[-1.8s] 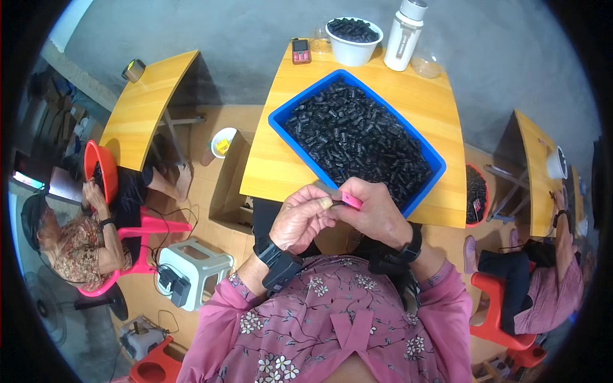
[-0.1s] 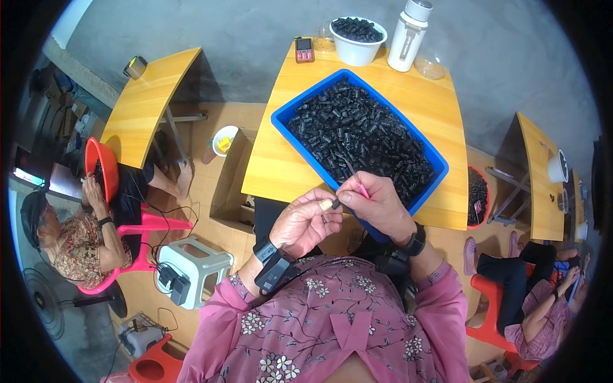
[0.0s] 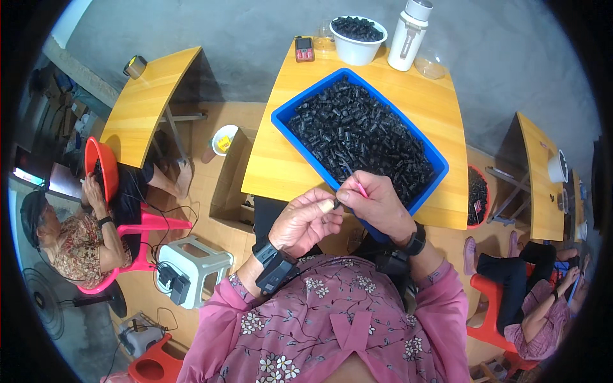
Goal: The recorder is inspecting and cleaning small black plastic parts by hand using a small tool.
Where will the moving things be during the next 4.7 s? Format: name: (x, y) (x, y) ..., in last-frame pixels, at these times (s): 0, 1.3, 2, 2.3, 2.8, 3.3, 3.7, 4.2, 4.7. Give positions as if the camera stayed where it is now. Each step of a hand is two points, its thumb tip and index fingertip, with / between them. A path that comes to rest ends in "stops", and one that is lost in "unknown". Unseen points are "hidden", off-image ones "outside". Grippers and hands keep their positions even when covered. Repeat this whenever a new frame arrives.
pink-handled utility knife: (359, 187) (337, 205) (337, 200) (341, 195) (333, 201) (332, 200) (360, 189) (350, 196) (353, 196)
small black plastic part: (336, 203) (329, 194) (327, 192) (322, 197) (325, 191) (323, 194) (321, 197) (327, 204) (324, 202)
left hand: (326, 202)/(331, 201) (316, 199)/(325, 191) (317, 197)/(322, 192) (312, 197)/(322, 187) (314, 199)/(323, 187) (313, 199)/(322, 189) (311, 195)/(321, 186) (316, 202)/(322, 200) (315, 200)/(322, 200)
right hand: (342, 195)/(346, 198) (340, 210)/(342, 201) (338, 207)/(341, 200) (341, 204)/(343, 195) (335, 209)/(336, 198) (333, 206)/(335, 199) (345, 193)/(347, 182) (335, 198)/(335, 196) (337, 199)/(343, 195)

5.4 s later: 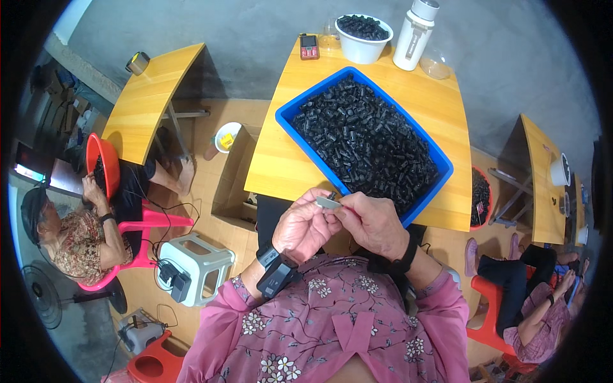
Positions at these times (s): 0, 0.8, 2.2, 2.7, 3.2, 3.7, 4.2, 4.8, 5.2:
pink-handled utility knife: (341, 207) (335, 205) (391, 135) (355, 137) (364, 169) (364, 188) (361, 194) (358, 200) (359, 191)
small black plastic part: (331, 197) (326, 195) (239, 178) hidden hidden hidden hidden hidden hidden
small black plastic part: hidden hidden hidden hidden (339, 177) (338, 192) (336, 198) (336, 199) (336, 194)
left hand: (317, 204)/(325, 193) (316, 201)/(321, 191) (235, 181)/(239, 176) (229, 187)/(233, 184) (304, 189)/(316, 176) (321, 195)/(329, 186) (325, 199)/(329, 188) (322, 194)/(329, 193) (321, 191)/(331, 186)
right hand: (341, 213)/(345, 206) (334, 212)/(341, 205) (383, 142)/(386, 134) (356, 140)/(364, 137) (349, 178)/(342, 169) (346, 200)/(342, 186) (344, 204)/(343, 197) (341, 206)/(342, 201) (347, 195)/(344, 197)

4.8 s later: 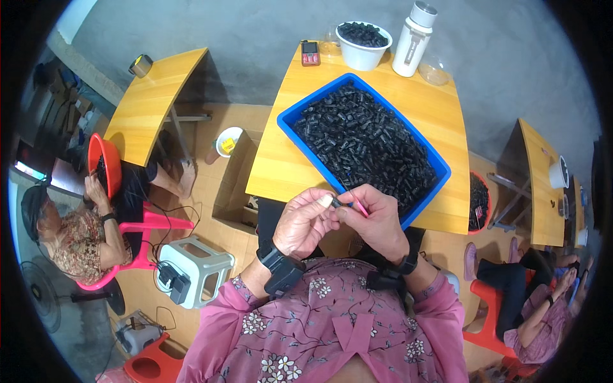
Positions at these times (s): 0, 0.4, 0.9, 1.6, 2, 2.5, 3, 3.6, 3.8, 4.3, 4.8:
pink-handled utility knife: (357, 203) (359, 194) (354, 195) (344, 193) (343, 207) (343, 204) (340, 202) (347, 202) (337, 210) (340, 207) (357, 197)
small black plastic part: (336, 202) (336, 197) (334, 197) (329, 194) (330, 193) (331, 193) (331, 193) (325, 197) (327, 193) (331, 197) (331, 200)
right hand: (341, 208)/(342, 203) (347, 198)/(344, 200) (343, 200)/(341, 205) (353, 199)/(349, 198) (340, 216)/(344, 206) (340, 213)/(344, 203) (339, 212)/(343, 202) (346, 212)/(350, 202) (334, 222)/(340, 209) (338, 217)/(343, 204) (341, 205)/(345, 191)

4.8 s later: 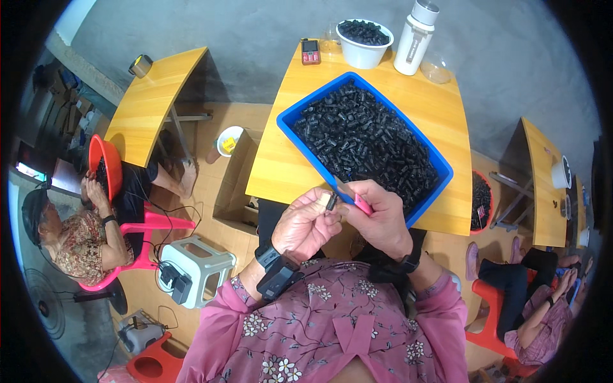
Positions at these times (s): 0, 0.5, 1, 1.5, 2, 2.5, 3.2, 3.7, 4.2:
pink-handled utility knife: (357, 199) (359, 199) (341, 211) (338, 209) (342, 208) (340, 200) (338, 202) (347, 196) (340, 200)
left hand: (323, 197)/(326, 200) (324, 199)/(330, 203) (322, 202)/(327, 197) (322, 201)/(326, 199) (317, 197)/(322, 197) (321, 192)/(333, 186) (321, 198)/(331, 192) stops
right hand: (341, 207)/(345, 193) (344, 207)/(349, 200) (337, 222)/(342, 208) (336, 220)/(341, 209) (343, 213)/(346, 203) (347, 200)/(345, 201) (343, 207)/(345, 209) (353, 199)/(349, 197) (345, 201)/(346, 201)

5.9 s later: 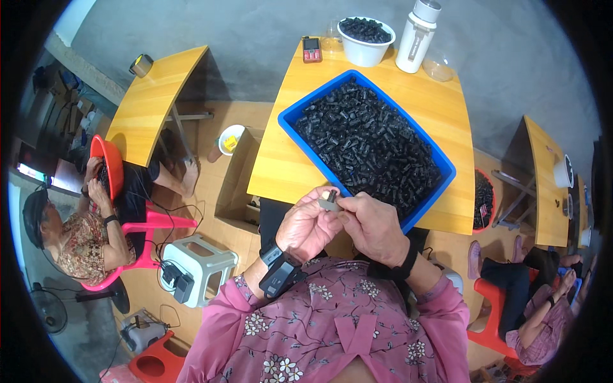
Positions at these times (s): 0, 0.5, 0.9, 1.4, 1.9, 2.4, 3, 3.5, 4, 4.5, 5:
pink-handled utility knife: (338, 208) (338, 206) (339, 203) (337, 203) (335, 206) (341, 201) (340, 201) (349, 202) (346, 201) (358, 195) (335, 206)
left hand: (324, 201)/(332, 190) (325, 198)/(334, 190) (325, 199)/(334, 189) (324, 197)/(331, 187) (323, 198)/(331, 188) (324, 196)/(333, 188) (326, 197)/(336, 189) (321, 193)/(328, 193) (321, 197)/(325, 202) (326, 192)/(328, 198) (321, 198)/(329, 187)
right hand: (338, 219)/(345, 206) (344, 217)/(344, 203) (346, 215)/(345, 202) (343, 213)/(342, 201) (342, 217)/(341, 203) (346, 212)/(345, 198) (346, 209)/(345, 198) (333, 209)/(337, 196) (333, 205)/(338, 201) (352, 202)/(354, 189) (336, 219)/(342, 205)

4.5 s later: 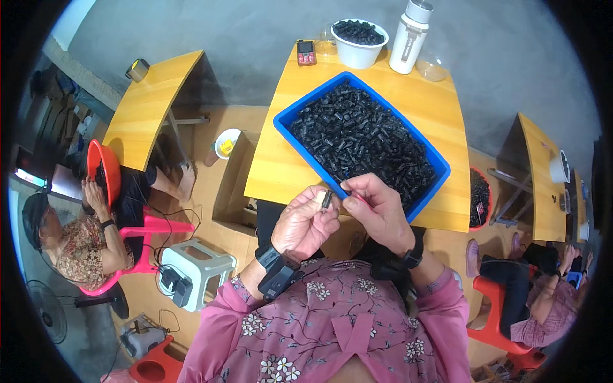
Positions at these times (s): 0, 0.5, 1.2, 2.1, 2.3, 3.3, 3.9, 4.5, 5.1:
pink-handled utility knife: (352, 194) (331, 206) (328, 205) (336, 200) (336, 200) (336, 202) (348, 196) (356, 193) (351, 195)
left hand: (321, 193)/(323, 199) (316, 199)/(324, 188) (315, 199)/(321, 191) (316, 194)/(328, 189) (317, 195)/(330, 189) (320, 196)/(330, 191) (320, 195)/(326, 193) (322, 194)/(330, 187) (314, 195)/(328, 193)
right hand: (347, 202)/(349, 190) (331, 219)/(337, 205) (334, 215)/(335, 202) (342, 199)/(337, 200) (342, 200)/(339, 200) (342, 201)/(342, 201) (333, 206)/(336, 192) (340, 203)/(341, 191) (338, 206)/(340, 197)

